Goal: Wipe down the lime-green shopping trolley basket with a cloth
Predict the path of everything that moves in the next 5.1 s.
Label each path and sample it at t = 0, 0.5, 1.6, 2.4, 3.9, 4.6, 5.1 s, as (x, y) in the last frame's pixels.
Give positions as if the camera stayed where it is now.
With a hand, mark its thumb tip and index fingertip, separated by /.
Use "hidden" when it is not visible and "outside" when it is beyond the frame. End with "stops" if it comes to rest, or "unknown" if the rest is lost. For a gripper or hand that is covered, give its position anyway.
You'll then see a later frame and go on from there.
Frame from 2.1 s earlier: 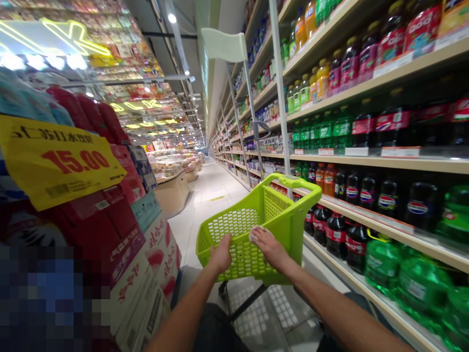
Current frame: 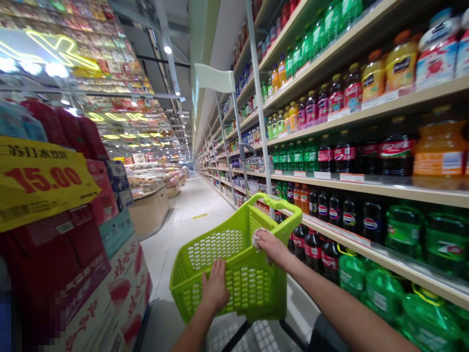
lime-green shopping trolley: (236, 264) (238, 261) (240, 260) (243, 259) (241, 255) (242, 252) (249, 255)
left hand: (221, 293)/(223, 261) (225, 293)/(225, 260) (236, 294)/(233, 259) (225, 297)/(219, 265) (216, 311)/(210, 274) (223, 319)/(216, 280) (228, 305)/(229, 274)
right hand: (261, 240)/(255, 239) (254, 247)/(254, 242) unknown

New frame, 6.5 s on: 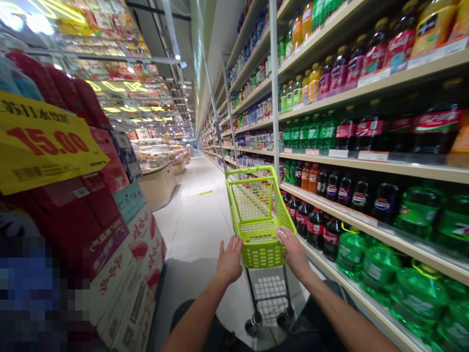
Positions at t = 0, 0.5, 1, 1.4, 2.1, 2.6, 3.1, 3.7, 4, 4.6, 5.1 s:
small white cloth: (279, 235) (289, 228) (279, 229) (251, 255) (289, 234) (293, 239) (290, 259) (275, 247) (256, 264) (259, 238) (258, 237)
left hand: (237, 267)/(241, 240) (244, 265)/(249, 239) (242, 268)/(249, 239) (239, 278)/(247, 246) (265, 265)/(268, 238) (267, 268)/(271, 243) (265, 268)/(268, 244) (248, 269)/(254, 247) (234, 272)/(241, 245) (244, 262)/(248, 239) (247, 267)/(251, 241)
right hand: (281, 243)/(271, 233) (291, 240)/(282, 229) (286, 238)/(278, 227) (264, 265)/(253, 260) (296, 256)/(287, 242) (300, 255)/(291, 240) (299, 266)/(287, 251) (285, 262)/(273, 248) (263, 271)/(251, 264) (266, 256)/(255, 245) (267, 246)/(257, 238)

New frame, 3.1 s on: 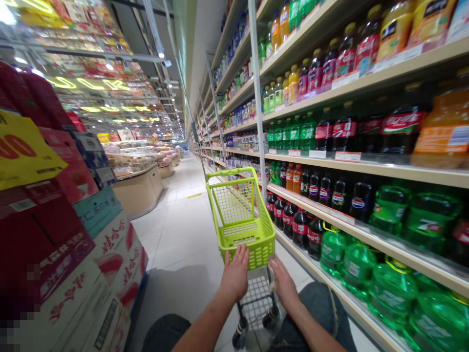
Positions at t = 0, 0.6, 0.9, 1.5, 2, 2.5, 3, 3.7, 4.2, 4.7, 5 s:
small white cloth: (270, 264) (254, 254) (235, 273) (238, 245) (237, 243) (246, 240) (253, 237) (252, 239) (242, 244) (241, 245) (266, 234)
left hand: (242, 277)/(248, 250) (225, 280)/(233, 254) (210, 283)/(219, 253) (221, 272)/(226, 246) (224, 277)/(230, 248) (224, 278)/(229, 248) (225, 279)/(230, 249) (227, 280)/(230, 249) (229, 279)/(232, 249) (226, 277)/(231, 249) (228, 272)/(233, 248)
right hand: (280, 271)/(268, 256) (264, 269)/(251, 255) (242, 279)/(229, 273) (244, 264)/(233, 253) (246, 253)/(235, 245) (252, 249)/(243, 240) (260, 247)/(250, 240) (259, 251)/(246, 240) (251, 259)/(238, 246) (251, 258)/(238, 245) (266, 248)/(257, 235)

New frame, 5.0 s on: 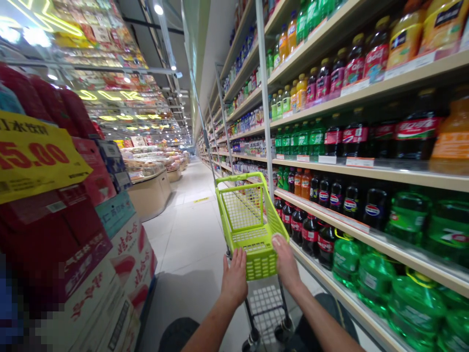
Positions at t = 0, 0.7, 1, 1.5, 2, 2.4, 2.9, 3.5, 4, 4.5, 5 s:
lime-green shopping trolley: (251, 229) (249, 228) (250, 228) (250, 227) (250, 228) (243, 229) (228, 232) (220, 240) stops
small white cloth: (276, 239) (258, 244) (255, 247) (238, 254) (271, 240) (283, 231) (262, 243) (256, 233) (252, 231) (220, 230) (212, 230)
left hand: (239, 276)/(243, 252) (230, 277)/(235, 252) (234, 277)/(238, 252) (228, 278)/(235, 252) (235, 273)/(239, 250) (256, 277)/(260, 248) (242, 266)/(246, 240) (193, 252)/(198, 227) (193, 258)/(198, 233) (184, 254)/(188, 230) (156, 262)/(165, 234)
right hand: (277, 253)/(267, 240) (268, 259)/(255, 245) (264, 263)/(251, 248) (248, 270)/(235, 256) (276, 257)/(265, 242) (286, 242)/(276, 233) (267, 250)/(258, 246) (261, 248)/(249, 234) (259, 243)/(246, 231) (227, 240)/(217, 230) (174, 238)/(167, 229)

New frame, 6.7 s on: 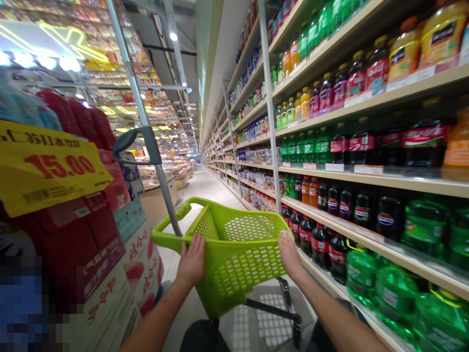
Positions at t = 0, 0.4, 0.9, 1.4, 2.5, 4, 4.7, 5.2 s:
lime-green shopping trolley: (226, 250) (226, 249) (227, 252) hidden (235, 252) stops
small white cloth: (283, 236) (268, 234) (286, 264) (279, 262) (244, 258) (195, 279) (227, 256) (248, 268)
left hand: (200, 262)/(204, 238) (204, 263)/(207, 236) (210, 267)/(210, 240) unknown
right hand: (287, 246)/(277, 238) (275, 249)/(263, 236) (299, 276)/(284, 262) (289, 274)/(273, 257) (254, 272)/(239, 260) (198, 284)/(187, 278) (233, 266)/(222, 259) (252, 273)/(241, 266)

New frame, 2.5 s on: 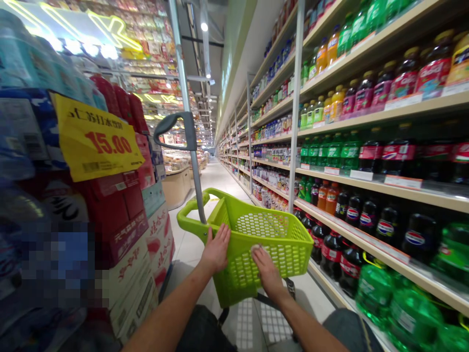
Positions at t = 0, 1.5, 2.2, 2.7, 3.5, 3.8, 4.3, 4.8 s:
small white cloth: (255, 250) (209, 261) (239, 245) (258, 260) (277, 253) (284, 238) (306, 260) (296, 258)
left hand: (226, 256)/(231, 230) (187, 242)/(193, 219) (216, 242)/(221, 225) (230, 249)/(236, 229) (259, 254)/(262, 237) (266, 255)/(270, 237) (272, 258)/(274, 238) (257, 254)/(260, 233)
right hand: (264, 265)/(250, 251) (212, 265)/(202, 258) (245, 255)/(234, 247) (262, 265)/(252, 257) (287, 265)/(274, 254) (292, 259)/(281, 246) (313, 271)/(302, 256) unknown

